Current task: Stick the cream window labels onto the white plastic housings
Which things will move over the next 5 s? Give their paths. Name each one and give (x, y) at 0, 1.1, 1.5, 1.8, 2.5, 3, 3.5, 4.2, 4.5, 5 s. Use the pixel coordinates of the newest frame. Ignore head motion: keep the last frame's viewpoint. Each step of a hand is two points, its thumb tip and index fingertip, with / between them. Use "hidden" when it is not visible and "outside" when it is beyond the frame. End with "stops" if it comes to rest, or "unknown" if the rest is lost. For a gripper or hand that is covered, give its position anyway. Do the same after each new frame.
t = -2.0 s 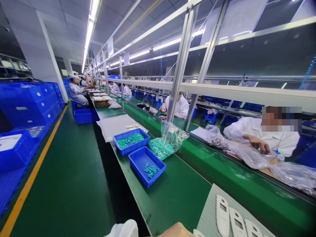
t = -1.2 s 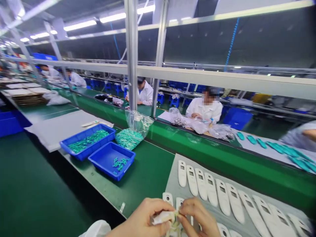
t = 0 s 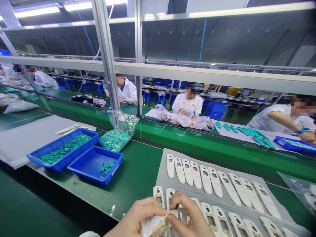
white backing sheet of cream labels: (160, 226) (166, 229) (163, 225) (175, 207) (183, 216) outside (186, 231) outside outside outside
left hand: (161, 232)/(170, 215) (164, 231)/(168, 212) (173, 219)/(179, 203) (170, 185)/(172, 177) (185, 218)/(189, 200) outside/(203, 227) outside/(200, 221) (197, 229)/(200, 236) (194, 225)/(196, 228) (189, 214)/(189, 223)
right hand: (172, 214)/(175, 217) (178, 216)/(171, 216) (180, 203)/(176, 205) (220, 216)/(221, 225) (209, 223)/(204, 210) (208, 234)/(204, 225) (202, 228)/(199, 229) (203, 228)/(200, 236) (202, 224)/(196, 215) (197, 221)/(195, 221)

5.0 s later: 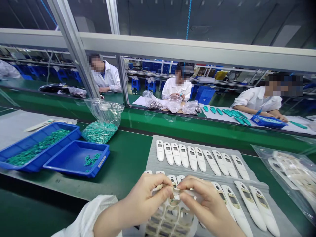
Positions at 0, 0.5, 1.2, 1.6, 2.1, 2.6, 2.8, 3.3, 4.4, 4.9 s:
white backing sheet of cream labels: (172, 217) (174, 215) (168, 205) (164, 204) (149, 185) (152, 162) (153, 159) (157, 157) stops
cream window label: hidden hidden hidden hidden (172, 164) (160, 141) (160, 141) (160, 143) stops
left hand: (173, 190)/(173, 198) (172, 198)/(173, 201) (172, 194)/(176, 196) (169, 183)/(173, 176) (154, 160)/(158, 164) (154, 151)/(160, 150) (155, 152)/(161, 151) stops
right hand: (180, 196)/(178, 196) (177, 197)/(177, 200) (184, 188)/(180, 190) (184, 185)/(179, 187) (178, 158)/(180, 162) (160, 136)/(161, 136) (160, 136)/(162, 137) (160, 139)/(162, 140) stops

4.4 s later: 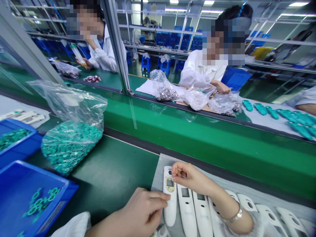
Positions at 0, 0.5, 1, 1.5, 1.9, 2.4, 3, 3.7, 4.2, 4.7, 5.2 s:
white backing sheet of cream labels: (161, 232) (162, 232) (162, 232) (162, 232) outside outside outside hidden outside outside outside
cream window label: hidden hidden hidden hidden hidden hidden hidden hidden hidden outside (188, 197)
left hand: (159, 211)/(171, 211) (159, 212)/(170, 212) (160, 212)/(170, 213) (160, 210)/(171, 213) (159, 211)/(171, 213) (156, 226)/(168, 220) outside unknown
right hand: (172, 178)/(175, 177) (174, 177)/(175, 178) (175, 174)/(170, 173) (176, 177)/(167, 179) (188, 181)/(176, 179) outside outside outside outside outside (191, 193)/(193, 193)

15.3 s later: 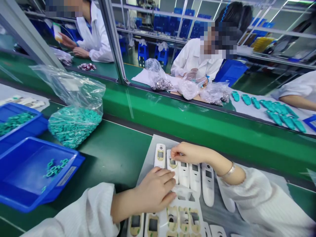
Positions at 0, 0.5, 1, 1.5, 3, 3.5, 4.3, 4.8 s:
right hand: (176, 159)/(176, 162) (176, 157)/(176, 162) (175, 161)/(175, 162) (174, 161)/(176, 162) (174, 162)/(174, 163) (174, 156)/(174, 162) (177, 154)/(171, 155) (178, 156)/(169, 157)

